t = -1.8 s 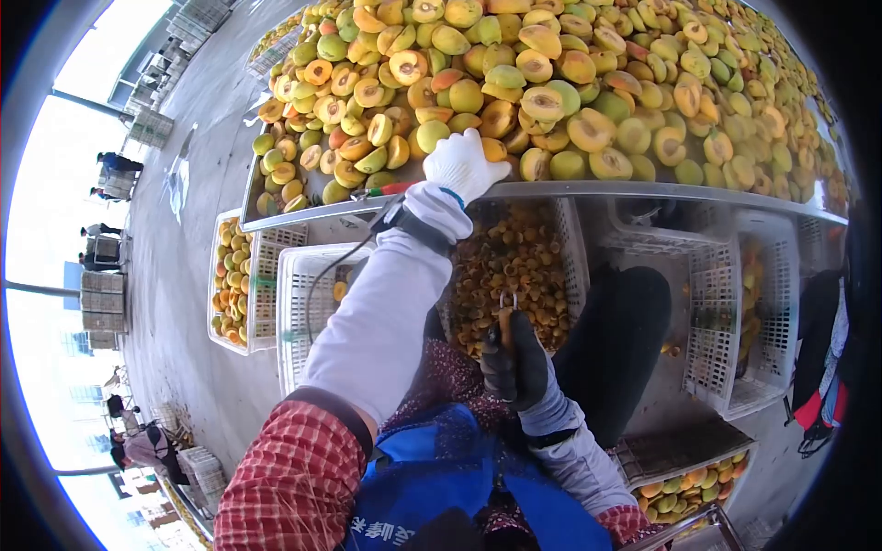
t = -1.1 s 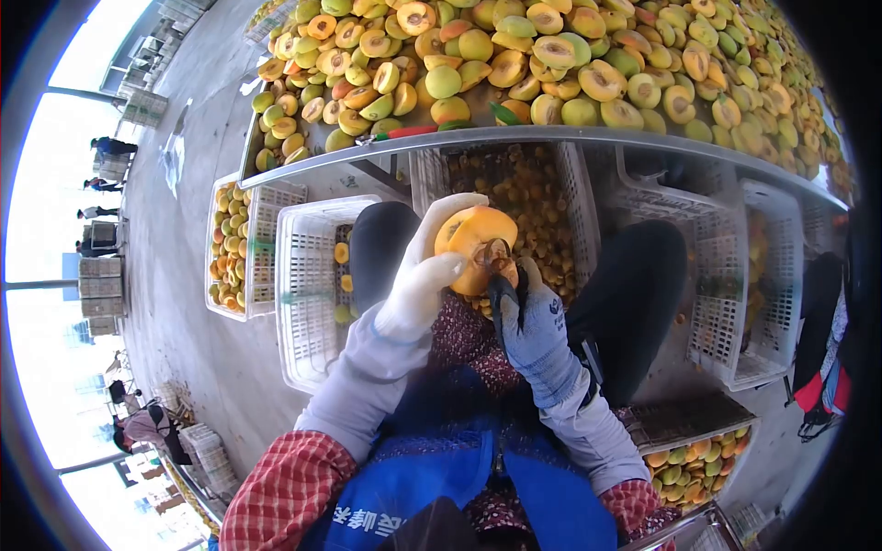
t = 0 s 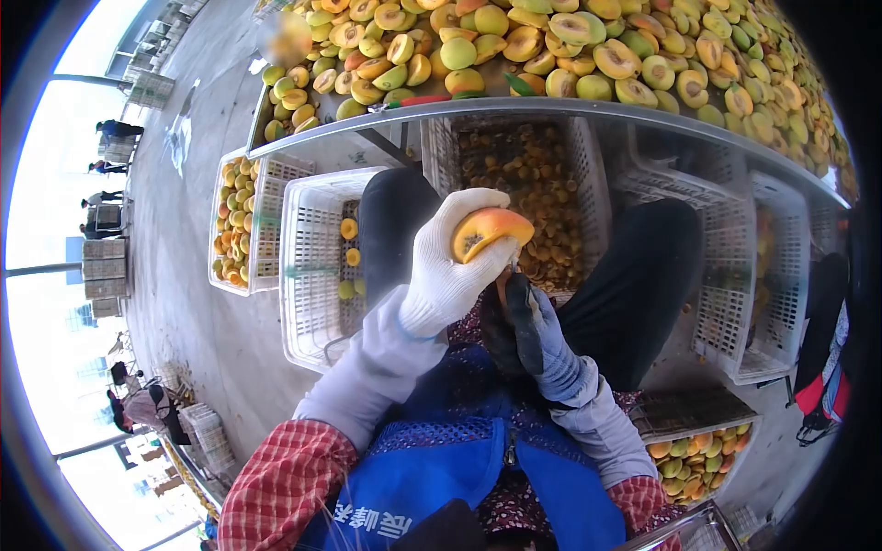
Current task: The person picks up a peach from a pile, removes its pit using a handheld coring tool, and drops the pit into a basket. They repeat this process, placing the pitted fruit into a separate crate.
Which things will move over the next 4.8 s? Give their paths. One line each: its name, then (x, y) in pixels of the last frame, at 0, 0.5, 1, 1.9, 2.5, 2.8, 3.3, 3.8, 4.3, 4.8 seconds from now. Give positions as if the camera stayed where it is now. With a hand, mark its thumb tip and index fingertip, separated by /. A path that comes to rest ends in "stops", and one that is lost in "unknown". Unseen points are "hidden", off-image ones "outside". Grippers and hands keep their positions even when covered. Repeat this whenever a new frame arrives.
wooden-handled coring tool: (504, 282) (500, 278) (501, 292) (501, 255) (532, 211) (502, 226) (547, 209) (513, 219) (500, 208) (460, 104)
orange peach half: (491, 236) (493, 237) (500, 252) hidden hidden hidden hidden hidden hidden hidden
yellow-green peach half: (464, 83) (464, 83) (464, 83) (464, 83) (471, 141) (475, 196) (459, 198) (452, 239) (433, 225) (382, 201)
left hand: (513, 242)/(502, 201) (509, 243)/(508, 216) (499, 247)/(516, 226) (404, 109)/(391, 106) (456, 130)/(470, 111) (438, 170)/(485, 174) (405, 165)/(463, 173) (482, 268)/(439, 188) (381, 201)/(445, 199) (343, 180)/(387, 178)
right hand: (506, 296)/(484, 299) (505, 282)/(488, 287) (517, 281)/(491, 322) (513, 237)/(485, 270) (536, 214)/(520, 219) (493, 251)/(504, 211) (526, 226)/(516, 211) (502, 257)/(483, 237) (453, 243)/(467, 204) (437, 109)/(449, 89)

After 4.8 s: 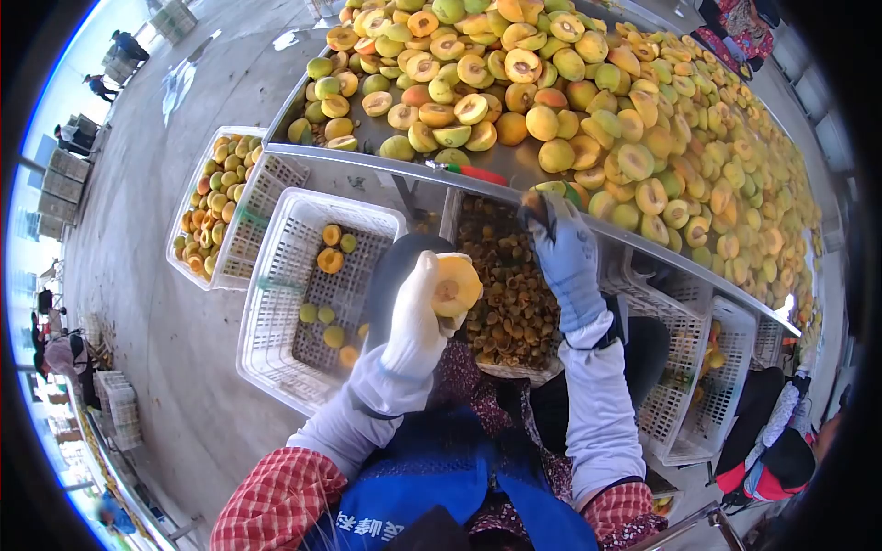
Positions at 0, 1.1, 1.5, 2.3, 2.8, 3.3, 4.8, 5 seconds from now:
wooden-handled coring tool: (533, 207) (520, 176) (520, 176) (520, 176) (520, 176) (520, 176) (576, 179) (551, 227)
red-handled coring tool: (478, 174) (498, 285) (496, 341) (501, 367) (505, 378) (520, 349) hidden (415, 134)
yellow-green peach half: (453, 285) (427, 272) (483, 317) (511, 347) (510, 342) (373, 283) hidden hidden
yellow peach half: hidden hidden hidden hidden hidden hidden (453, 120) (523, 236)
left hand: (424, 252)/(462, 263) (389, 243)/(429, 242) (451, 291)/(483, 286) (512, 334)/(525, 327) (507, 316)/(525, 330) (347, 261)/(376, 256) (442, 142)/(449, 108) (503, 257)/(530, 210)
right hand: (527, 214)/(540, 197) (494, 308)/(493, 275) (492, 361)/(501, 337) (500, 397)/(501, 366) (522, 360)/(513, 395) (526, 325)/(506, 341) (573, 183)/(568, 174) (550, 234)/(533, 226)

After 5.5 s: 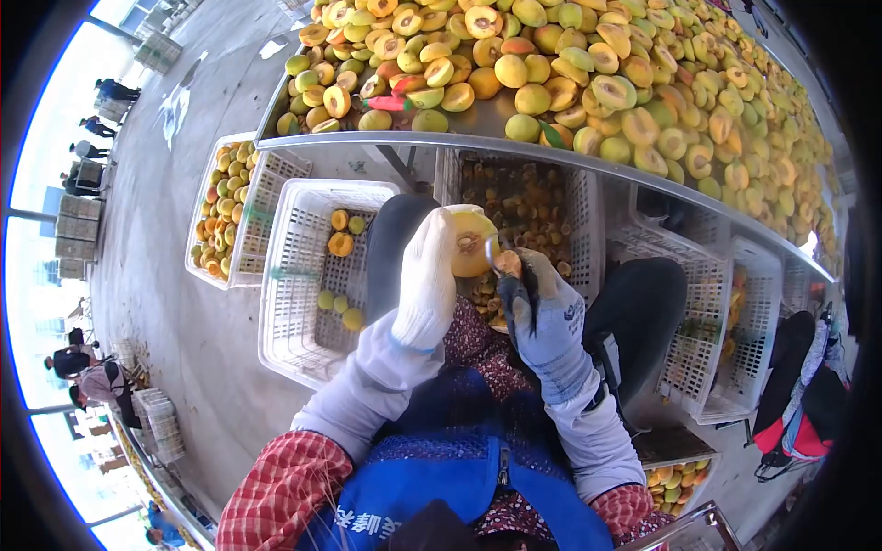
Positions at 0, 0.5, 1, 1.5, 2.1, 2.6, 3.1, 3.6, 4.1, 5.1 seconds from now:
wooden-handled coring tool: (506, 260) (499, 296) (501, 308) (503, 297) (503, 301) (552, 280) (502, 308) (506, 307) (499, 312) (508, 308)
yellow peach half: (470, 244) (490, 271) (490, 280) (492, 274) (488, 275) (508, 303) (496, 287) (497, 280) (487, 283) (502, 277)
left hand: (442, 215)/(474, 216) (480, 257)/(493, 248) (491, 267)/(500, 265) (491, 263)/(498, 251) (487, 261)/(495, 253) (529, 291)/(528, 291) (485, 274)/(487, 257) (502, 279)/(508, 257) (500, 273)/(508, 266) (525, 279)/(524, 277)
right hand: (504, 286)/(516, 253) (485, 322)/(501, 299) (487, 338)/(505, 301) (493, 318)/(511, 292) (490, 327)/(507, 297) (534, 305)/(538, 267) (492, 335)/(511, 309) (496, 336)/(512, 300) (481, 344)/(504, 301) (495, 330)/(503, 296)

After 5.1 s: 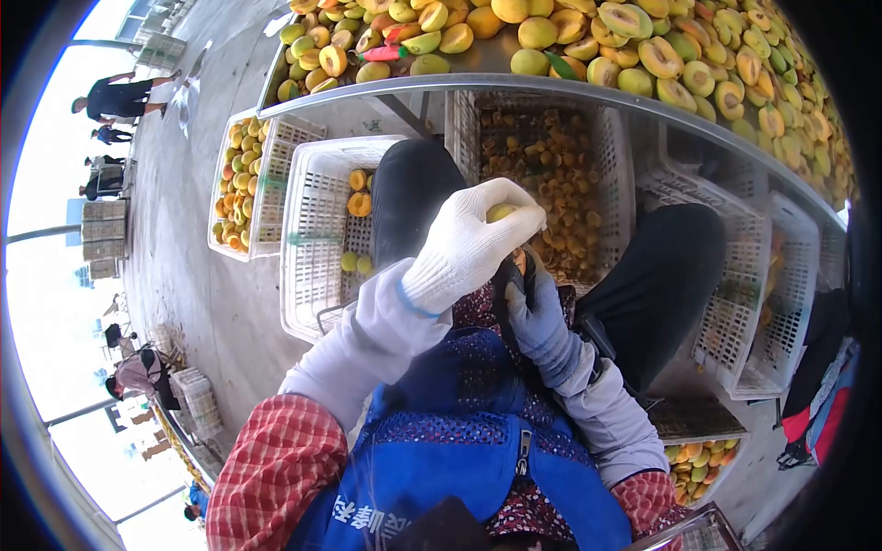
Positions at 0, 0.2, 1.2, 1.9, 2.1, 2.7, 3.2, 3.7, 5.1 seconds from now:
wooden-handled coring tool: (520, 258) (525, 257) (514, 82) (497, 71) (492, 68) (492, 68) (492, 68) (492, 68) (478, 66)
red-handled coring tool: (382, 54) (382, 54) (382, 54) (370, 56) (378, 104) (423, 236) (469, 269) (496, 281) (354, 55)
yellow peach half: (504, 218) (507, 219) (400, 199) (330, 175) (320, 175) (363, 204) (428, 229) (468, 224) hidden
left hand: (531, 220)/(532, 218) (533, 214)/(533, 209) (383, 169)/(409, 164) (309, 158)/(336, 152) (291, 164)/(323, 154) (323, 180)/(371, 169) (431, 204)/(446, 202) (457, 188)/(492, 202) (406, 55)/(387, 60)
right hand: (500, 282)/(511, 243) (505, 277)/(511, 246) (489, 90)/(507, 64) (376, 60)/(366, 42) (357, 118)/(356, 89) (407, 250)/(405, 223) (450, 291)/(452, 251) (485, 253)/(483, 290) (465, 62)/(477, 48)

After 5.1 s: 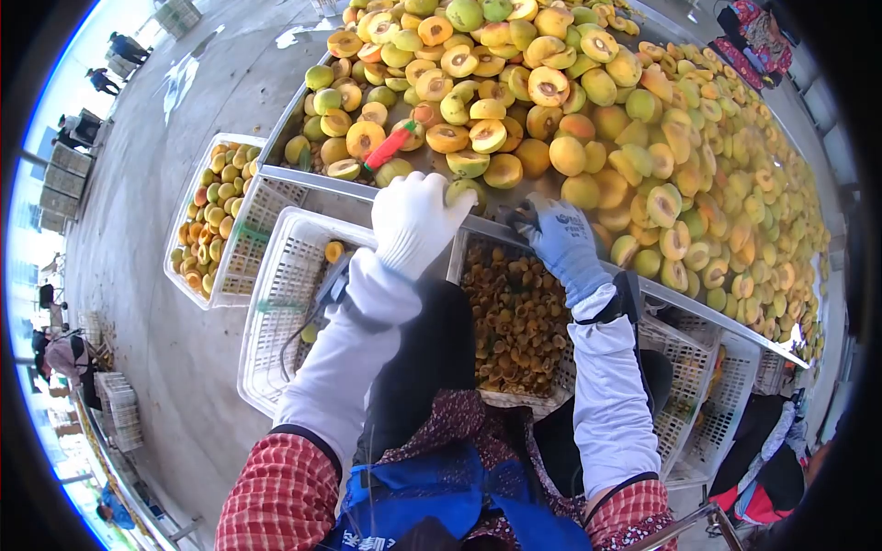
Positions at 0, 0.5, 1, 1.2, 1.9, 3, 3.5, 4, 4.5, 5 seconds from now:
wooden-handled coring tool: (521, 218) (528, 367) (533, 398) (517, 405) (518, 427) (564, 428) (510, 431) (502, 426) (516, 440) (550, 442)
green-skinned peach half: (464, 194) (480, 201) (502, 378) (499, 378) (504, 393) (505, 430) (497, 409) (501, 398) (521, 399) (489, 374)
left hand: (467, 198)/(442, 191) (508, 221)/(495, 191) (511, 401)/(539, 353) (510, 390)/(520, 363) (533, 416)/(543, 401) (533, 454)/(531, 425) (506, 419)/(530, 411) (510, 412)/(523, 407) (538, 408)/(548, 405) (487, 372)/(506, 380)
right hand: (517, 220)/(530, 204) (556, 347)/(531, 340) (524, 428)/(544, 396) (521, 435)/(535, 412) (506, 458)/(524, 436) (547, 465)/(551, 434) (508, 460)/(525, 442) (494, 460)/(513, 428) (533, 439)/(510, 472) (570, 439)/(546, 463)

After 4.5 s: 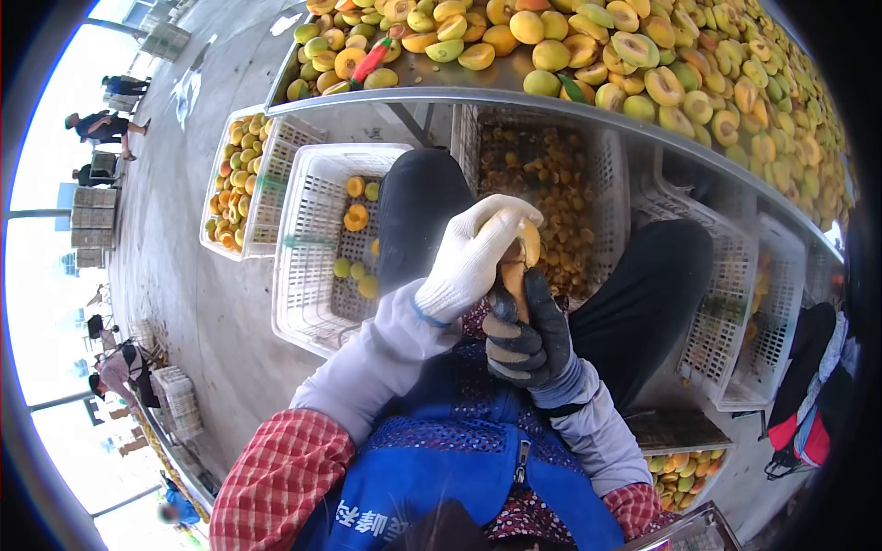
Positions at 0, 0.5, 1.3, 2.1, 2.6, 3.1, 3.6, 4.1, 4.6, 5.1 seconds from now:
wooden-handled coring tool: (514, 280) (555, 285) (555, 231) (535, 222) (540, 264) (536, 277) (567, 254) (545, 229) (585, 166) (528, 243)
green-skinned peach half: (521, 244) (485, 235) hidden hidden hidden hidden hidden hidden hidden hidden
yellow peach half: (477, 58) (477, 58) (487, 50) (521, 203) (539, 232) (546, 247) (425, 201) hidden hidden hidden
yellow-green peach half: hidden hidden hidden hidden hidden hidden hidden (452, 30) (542, 169) (521, 211)
left hand: (515, 210)/(535, 220) (464, 198)/(493, 213) (504, 62)/(479, 51) (498, 160)/(529, 174) (525, 207)/(538, 206) (542, 225)/(552, 220) (392, 165)/(430, 176) (475, 51)/(442, 38) (541, 212)/(523, 129) (499, 181)/(522, 178)
right hand: (531, 273)/(503, 306) (576, 267)/(545, 290) (569, 228)/(537, 241) (529, 243)/(545, 225) (521, 289)/(540, 266) (532, 299)/(514, 285) (580, 257)/(564, 274) (557, 225)/(532, 239) (557, 171)/(549, 159) (522, 264)/(535, 255)

